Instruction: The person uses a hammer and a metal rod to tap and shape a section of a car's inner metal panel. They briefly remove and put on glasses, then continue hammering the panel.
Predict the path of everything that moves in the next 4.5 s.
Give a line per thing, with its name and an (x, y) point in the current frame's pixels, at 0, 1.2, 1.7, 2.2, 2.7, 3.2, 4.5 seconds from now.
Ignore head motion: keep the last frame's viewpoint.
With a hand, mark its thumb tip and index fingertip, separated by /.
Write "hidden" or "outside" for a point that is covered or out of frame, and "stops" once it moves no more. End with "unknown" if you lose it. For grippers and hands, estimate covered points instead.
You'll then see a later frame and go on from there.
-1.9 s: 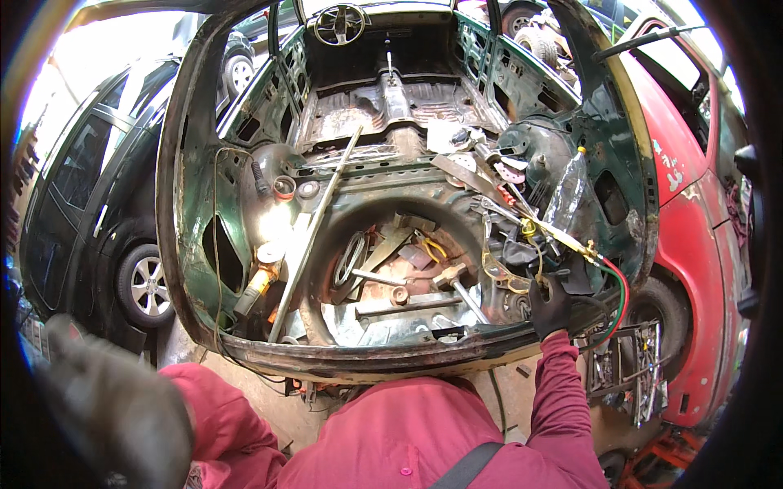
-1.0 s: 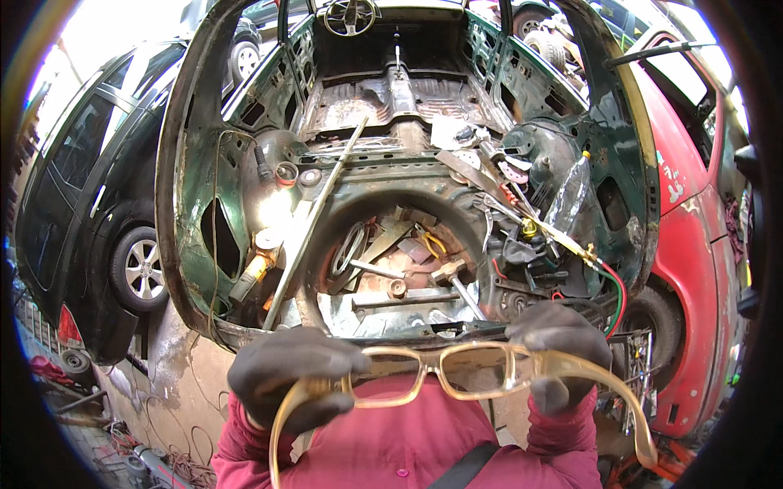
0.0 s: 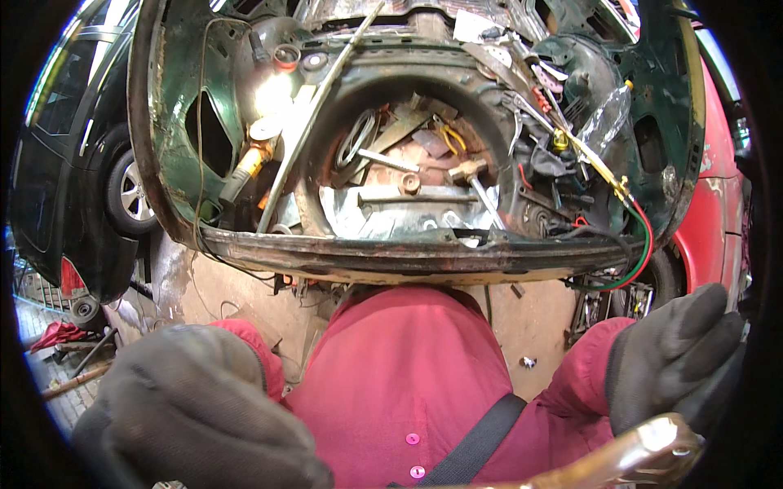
small sledgehammer with metal handle: (476, 185) (476, 185) (476, 185) (476, 185) (476, 185) (476, 185) (601, 224)
left hand: outside (294, 209)/(296, 197) (292, 214)/(296, 203) (305, 213)/(303, 205) (303, 214)/(307, 204) (298, 206)/(301, 197) (441, 196)/(445, 182)
right hand: (615, 486)/(659, 424) (537, 235)/(540, 218) (537, 236)/(533, 218) (546, 239)/(541, 225) (542, 243)/(537, 226) (510, 210)/(513, 186) (585, 261)/(590, 243)

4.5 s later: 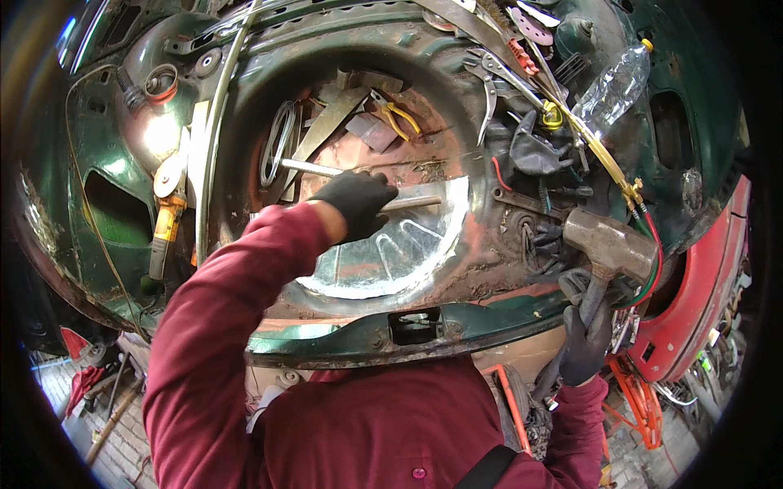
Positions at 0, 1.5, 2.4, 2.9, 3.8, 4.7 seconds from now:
small sledgehammer with metal handle: (601, 276) (595, 281) (605, 284) (605, 284) (613, 322) (550, 386)
metal rod with flat end: (373, 205) (380, 248) (434, 290) (434, 291) (434, 276) (444, 275)
left hand: (383, 220)/(387, 196) (426, 229)/(420, 234) (472, 348)/(473, 322) (460, 354)/(473, 324) (467, 321)/(466, 299) (479, 313)/(476, 294)
right hand: (572, 313)/(582, 284) (565, 311)/(574, 291) (577, 320)/(585, 297) (577, 324)/(585, 300) (566, 366)/(577, 344) (527, 410)/(552, 387)

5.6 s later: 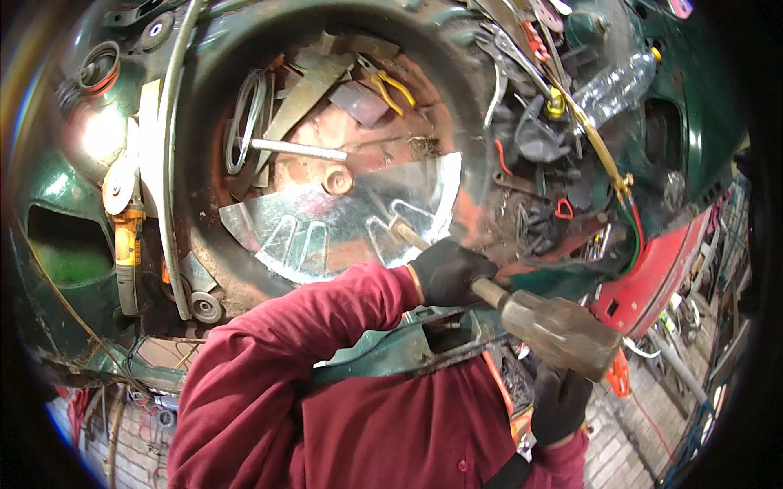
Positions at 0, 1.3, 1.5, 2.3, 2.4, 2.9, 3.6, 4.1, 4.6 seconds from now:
small sledgehammer with metal handle: (559, 352) (591, 367) (595, 369) (589, 369) (586, 371) (571, 408) (600, 461) (555, 410) (544, 409)
metal rod with flat end: (445, 262) (450, 248) (458, 274) (442, 269) (438, 270) (434, 276) (442, 276) (438, 277) (414, 177)
left hand: (486, 300)/(481, 284) (509, 285)/(502, 263) (514, 333)/(506, 311) (482, 329)/(483, 303) (475, 339)/(478, 309) (473, 312)/(465, 307) (478, 289)/(467, 296) (476, 288)/(459, 294) (412, 104)/(433, 142)
right hand: (546, 382)/(563, 366) (576, 385)/(582, 363) (581, 388)/(589, 366) (579, 388)/(592, 359) (578, 389)/(590, 360) (553, 412)/(568, 387) (527, 432)/(544, 414) (528, 420)/(543, 405) (538, 424)/(516, 421)

